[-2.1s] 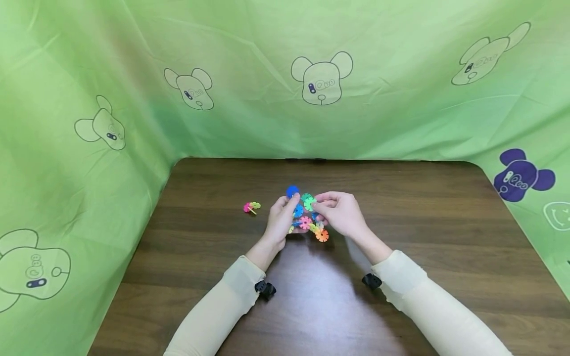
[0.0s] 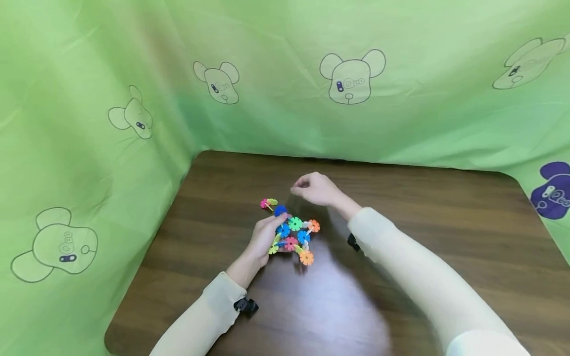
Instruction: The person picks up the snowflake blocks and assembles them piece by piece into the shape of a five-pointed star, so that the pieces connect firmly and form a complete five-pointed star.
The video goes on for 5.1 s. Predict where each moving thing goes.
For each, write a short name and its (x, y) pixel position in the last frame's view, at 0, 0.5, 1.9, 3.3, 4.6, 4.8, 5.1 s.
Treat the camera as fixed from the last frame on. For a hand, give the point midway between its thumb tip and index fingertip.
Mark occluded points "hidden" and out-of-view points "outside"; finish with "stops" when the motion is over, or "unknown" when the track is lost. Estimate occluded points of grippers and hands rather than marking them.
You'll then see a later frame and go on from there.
multicolored snowflake block star assembly: (294, 237) (286, 245) (316, 219) stops
light green snowflake block: (295, 223) (290, 231) (317, 205) (321, 200) (319, 197) (320, 198) (322, 202)
pink snowflake block with yellow connector: (265, 204) (263, 203) (340, 184) (341, 196) (340, 201) (341, 203) (343, 206)
yellow-green snowflake block: (273, 202) (273, 202) (346, 195) (333, 198) (331, 195) (331, 197) (334, 201)
left hand: (304, 215) (297, 221) (330, 206) (335, 202) stops
right hand: (307, 189) (285, 199) (356, 182) (355, 192) stops

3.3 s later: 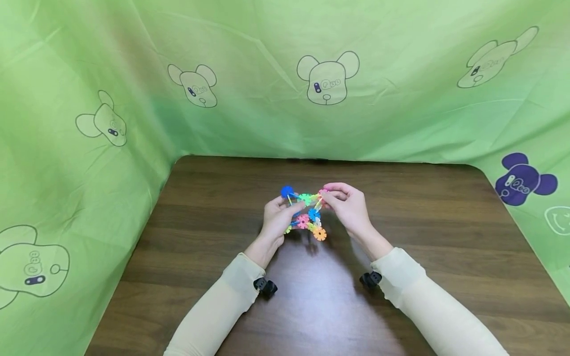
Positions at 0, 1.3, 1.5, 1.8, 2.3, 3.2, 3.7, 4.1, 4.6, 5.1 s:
yellow-green snowflake block: (316, 197) (314, 194) (315, 196) (318, 200) (324, 213) (336, 238) stops

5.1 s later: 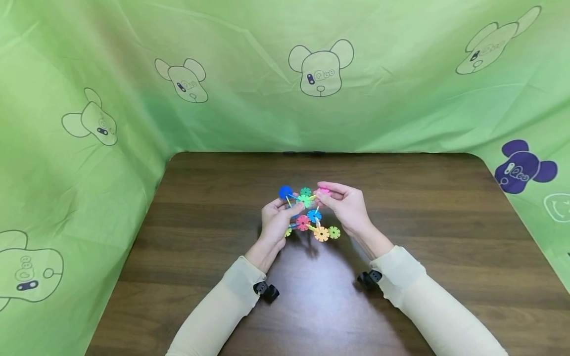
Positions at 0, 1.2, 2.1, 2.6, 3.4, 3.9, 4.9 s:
multicolored snowflake block star assembly: (304, 217) (304, 216) (307, 229) (303, 237) (303, 232) (305, 230) (299, 229)
light green snowflake block: (305, 202) (307, 199) (304, 218) (295, 226) (294, 221) (297, 219) (288, 220)
pink snowflake block with yellow connector: (323, 193) (320, 192) (312, 201) (301, 206) (298, 201) (298, 199) (287, 199)
yellow-green snowflake block: (333, 232) (333, 232) (333, 232) (333, 232) (330, 206) (308, 207) (295, 206)
left hand: (317, 200) (319, 201) (317, 206) (314, 206) (314, 202) (313, 202) (302, 204)
right hand: (332, 189) (335, 184) (328, 196) (338, 203) (344, 208) (325, 213) (328, 195)

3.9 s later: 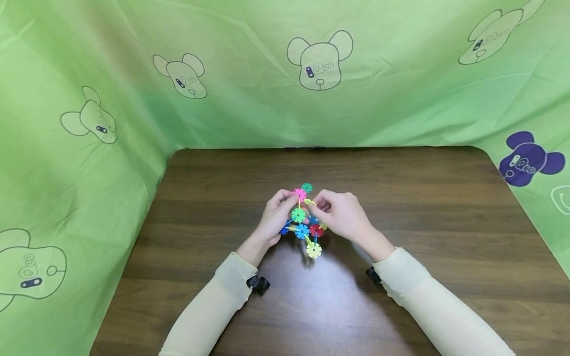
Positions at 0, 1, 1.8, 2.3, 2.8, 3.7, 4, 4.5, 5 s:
light green snowflake block: (298, 215) (289, 215) (285, 211) (291, 209) (296, 210) (295, 213) (296, 215) (296, 221) (293, 218)
pink snowflake block with yellow connector: (299, 195) (288, 195) (283, 192) (288, 187) (294, 189) (293, 191) (295, 193) (297, 197) (289, 193)
yellow-green snowflake block: (309, 202) (296, 202) (291, 198) (297, 194) (302, 196) (301, 198) (302, 200) (304, 204) (297, 200)
dark green snowflake block: (306, 187) (306, 187) (310, 188) (312, 200) (311, 203) (309, 205) (310, 207) (311, 211) (305, 206)
left hand: (314, 197) (303, 200) (297, 195) (303, 192) (307, 193) (307, 196) (309, 197) (316, 205) (317, 200)
right hand: (326, 208) (329, 190) (325, 188) (327, 199) (327, 201) (327, 198) (330, 194) (320, 215) (328, 200)

